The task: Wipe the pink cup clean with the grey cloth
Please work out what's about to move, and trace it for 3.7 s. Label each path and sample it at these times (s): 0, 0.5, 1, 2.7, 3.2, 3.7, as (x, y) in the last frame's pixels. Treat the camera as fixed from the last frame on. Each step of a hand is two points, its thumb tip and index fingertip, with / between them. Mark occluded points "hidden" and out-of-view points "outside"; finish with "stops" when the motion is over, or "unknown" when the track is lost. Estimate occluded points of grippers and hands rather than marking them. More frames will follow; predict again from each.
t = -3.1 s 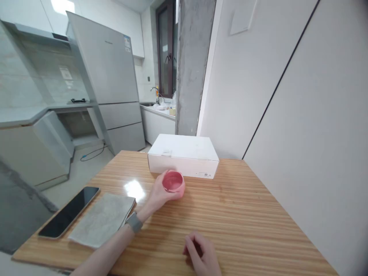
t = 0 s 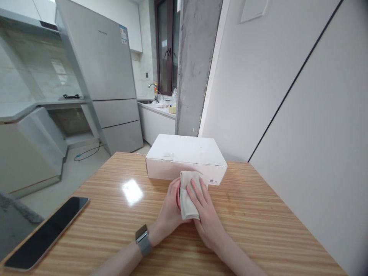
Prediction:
grey cloth: (192, 194) (190, 197) (195, 198) (193, 203) (190, 204) (191, 200)
left hand: (195, 211)/(184, 179) (189, 199)/(184, 178) (186, 198)/(183, 178) unknown
right hand: (195, 209)/(186, 188) (190, 211)/(181, 196) (195, 213)/(187, 202) (193, 218)/(184, 212) (192, 218)/(187, 219) (193, 210)/(186, 214)

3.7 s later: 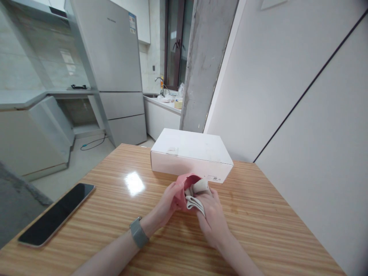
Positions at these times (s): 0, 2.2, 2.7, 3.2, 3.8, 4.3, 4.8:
pink cup: (185, 192) (185, 196) (185, 200) (183, 193) (186, 202) (184, 211) (182, 210)
grey cloth: (197, 195) (197, 199) (198, 204) (195, 200) (198, 202) (195, 205) (198, 198)
left hand: (184, 182)/(191, 184) (182, 182)/(193, 181) (187, 188)/(198, 186) (189, 189)/(193, 185) (182, 183)/(193, 189) (189, 187)/(194, 192) unknown
right hand: (197, 206)/(189, 209) (195, 212)/(184, 206) (195, 221)/(186, 215) (191, 214)/(181, 204) (196, 214)/(186, 209) (195, 215)/(185, 217) (196, 211)/(187, 205)

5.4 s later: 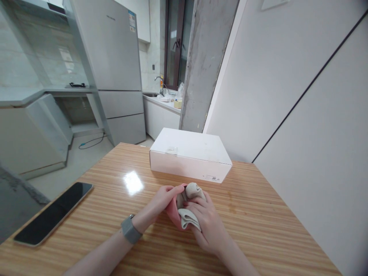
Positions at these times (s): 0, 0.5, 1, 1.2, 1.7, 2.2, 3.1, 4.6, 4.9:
pink cup: (178, 208) (183, 191) (185, 211) (184, 214) (181, 194) (187, 215) (186, 211) hidden (183, 200)
grey cloth: (191, 205) (196, 196) (198, 205) (195, 204) (194, 197) (199, 203) (199, 205) (196, 212) (196, 199)
left hand: (185, 185)/(185, 198) (184, 186)/(180, 190) (187, 188)/(193, 194) (186, 190)/(187, 202) (184, 188)/(181, 193) (186, 189)/(192, 197) (186, 189)/(194, 195) unknown
right hand: (188, 221)/(182, 218) (192, 209)/(184, 205) (200, 220)/(190, 215) (197, 217)/(189, 218) (193, 211)/(185, 203) (205, 214)/(192, 219) (203, 217)/(194, 217) (201, 227)/(197, 230) (197, 211)/(189, 211)

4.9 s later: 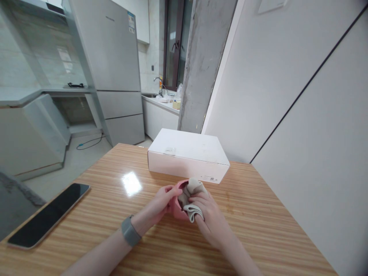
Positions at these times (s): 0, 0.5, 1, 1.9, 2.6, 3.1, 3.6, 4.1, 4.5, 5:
pink cup: (180, 201) (179, 206) (181, 203) hidden (185, 197) (194, 206) (190, 199) (193, 203) (194, 209) (187, 201)
grey cloth: (193, 199) (192, 203) (192, 204) (205, 193) (201, 190) (210, 190) (207, 189) (208, 190) (206, 190) (202, 190)
left hand: (182, 191)/(183, 193) (181, 183)/(190, 188) (182, 185)/(189, 185) unknown
right hand: (194, 212)/(186, 212) (197, 215)/(185, 214) (193, 216)/(181, 214) (207, 190)/(199, 190) (202, 196)/(200, 180) (214, 189)/(203, 180) (209, 192)/(204, 179) (210, 192)/(205, 179) (210, 192)/(202, 180) (205, 196)/(199, 183)

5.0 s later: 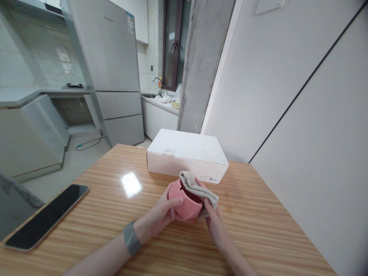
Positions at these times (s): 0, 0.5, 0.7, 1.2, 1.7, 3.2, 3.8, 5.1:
pink cup: (186, 201) (192, 201) (194, 203) (189, 201) (189, 200) (190, 198) (192, 205) (193, 208)
left hand: (184, 200)/(184, 179) (178, 186)/(195, 187) (180, 189)/(195, 188) (184, 200)/(188, 181) (180, 187)/(191, 182) (179, 188)/(181, 176) (186, 209)/(190, 184) (192, 225)/(191, 186)
right hand: (204, 196)/(198, 183) (208, 193)/(202, 181) (211, 191)/(203, 181) (207, 195)/(201, 184) (207, 195)/(202, 185) unknown

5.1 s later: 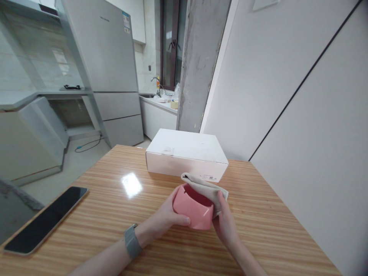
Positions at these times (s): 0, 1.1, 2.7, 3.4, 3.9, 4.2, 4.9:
pink cup: (193, 207) (196, 201) (193, 200) (187, 198) (195, 200) (196, 206) (192, 201)
left hand: (192, 225)/(191, 186) (184, 196)/(183, 176) (185, 198)/(181, 176) (194, 212)/(179, 176) (184, 196)/(181, 176) (187, 218)/(192, 181) (200, 225)/(182, 173)
right hand: (217, 188)/(203, 182) (218, 190)/(207, 182) (216, 191)/(202, 183) (207, 197)/(199, 186) (218, 191)/(207, 183) (221, 195)/(209, 185) (211, 196)/(203, 185)

